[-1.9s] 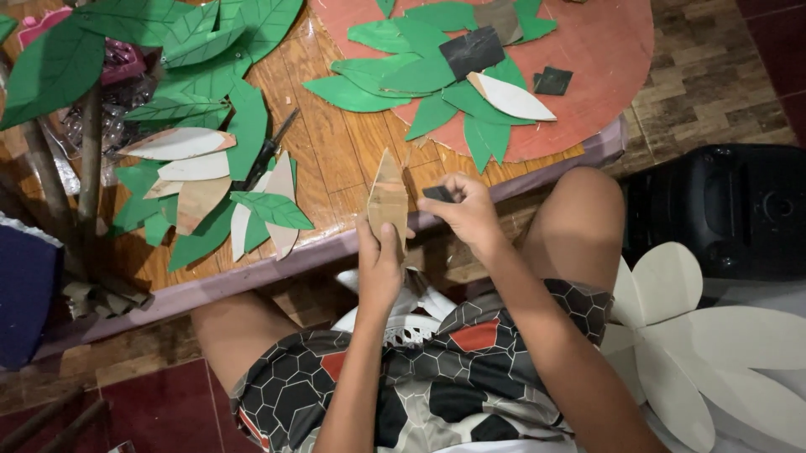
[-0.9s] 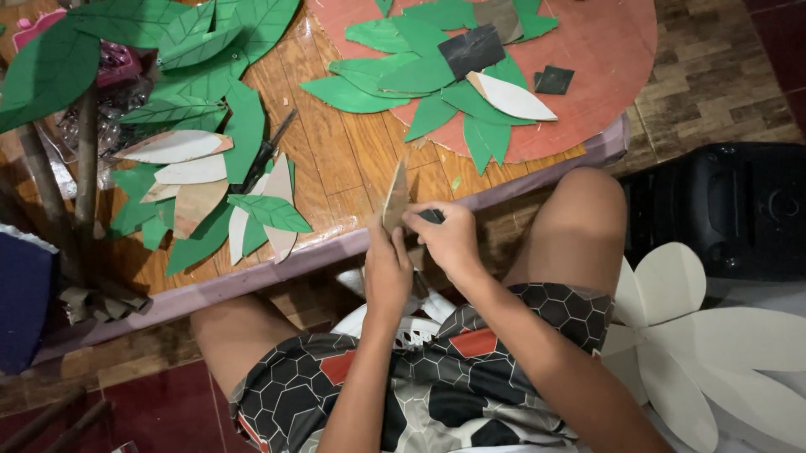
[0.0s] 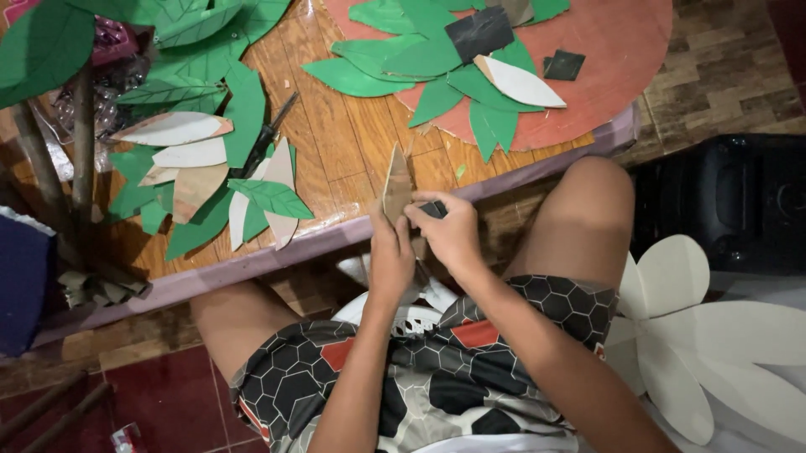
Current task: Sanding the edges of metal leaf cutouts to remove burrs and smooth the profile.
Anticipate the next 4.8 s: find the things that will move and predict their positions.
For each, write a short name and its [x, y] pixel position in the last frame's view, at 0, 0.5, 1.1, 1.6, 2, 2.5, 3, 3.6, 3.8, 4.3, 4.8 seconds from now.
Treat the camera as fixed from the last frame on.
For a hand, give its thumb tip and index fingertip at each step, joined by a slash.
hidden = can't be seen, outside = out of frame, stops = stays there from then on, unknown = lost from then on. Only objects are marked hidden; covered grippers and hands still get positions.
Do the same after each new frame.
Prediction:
leaf cutout, green with tan back: [397, 189] [402, 187] [375, 174] [406, 184] [409, 174] [416, 167] [371, 188] [389, 187] [396, 188] [372, 196] [342, 212]
small black sandpaper piece: [433, 209] [435, 199] [457, 184] [440, 195] [445, 197] [452, 192] [469, 173] [433, 201] [431, 203] [445, 184] [434, 186]
left hand: [401, 216]/[386, 187] [403, 218]/[391, 188] [379, 201]/[361, 173] [404, 214]/[398, 186] [402, 211]/[394, 184] [407, 213]/[402, 175] [376, 215]/[355, 194] [396, 219]/[381, 191] [402, 220]/[389, 193] [379, 212]/[371, 198] [355, 210]/[332, 205]
right hand: [410, 207]/[416, 195] [414, 209]/[413, 200] [432, 181]/[435, 164] [414, 190]/[414, 184] [418, 190]/[417, 186] [430, 189]/[434, 189] [441, 163]/[445, 154] [407, 194]/[409, 187] [417, 192]/[416, 194] [417, 188]/[435, 163] [424, 183]/[431, 177]

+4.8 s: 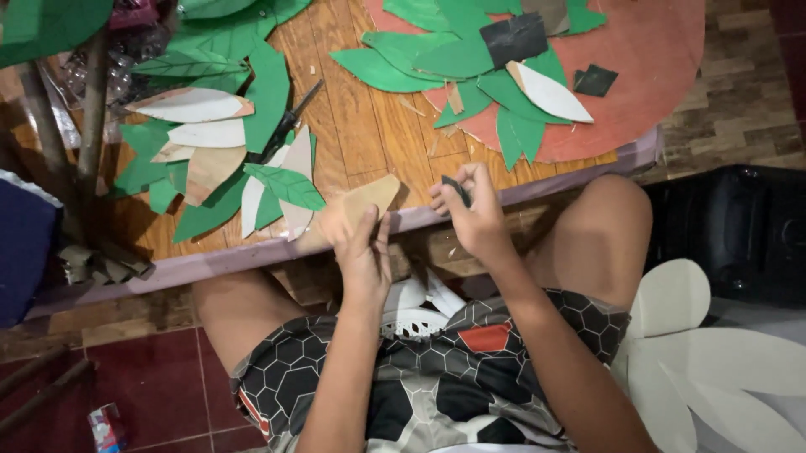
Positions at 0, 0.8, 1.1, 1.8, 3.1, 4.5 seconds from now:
leaf cutout, green with tan back: [358, 209] [410, 213] [435, 196] [413, 207] stops
small black sandpaper piece: [456, 190] [452, 188] [489, 170] [455, 187] [439, 192] [438, 191]
left hand: [372, 207]/[347, 201] [373, 224]/[420, 234] [436, 227]/[406, 210] [409, 216]/[407, 208] [406, 222]/[405, 214] [404, 227]/[406, 220]
right hand: [446, 186]/[454, 181] [430, 185]/[424, 180] [469, 165]/[461, 159] [442, 181]/[442, 176] [433, 189]/[412, 178] [439, 185]/[414, 177]

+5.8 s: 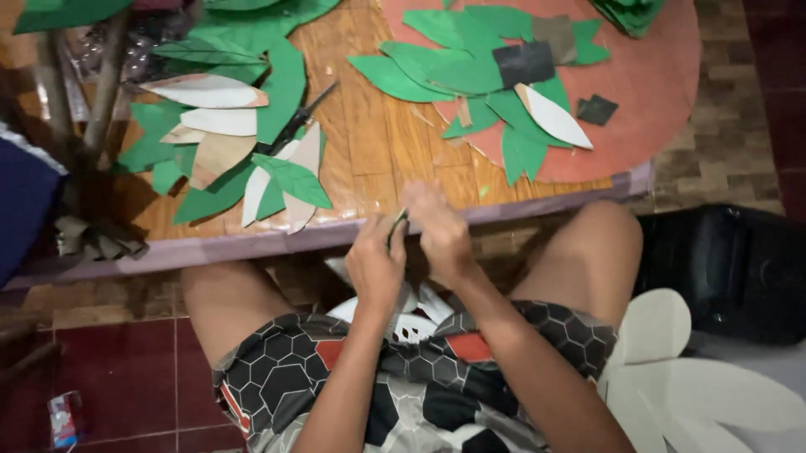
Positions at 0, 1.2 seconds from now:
small black sandpaper piece: [421, 208] [437, 206]
right hand: [423, 207]/[399, 200] [432, 206]/[419, 184]

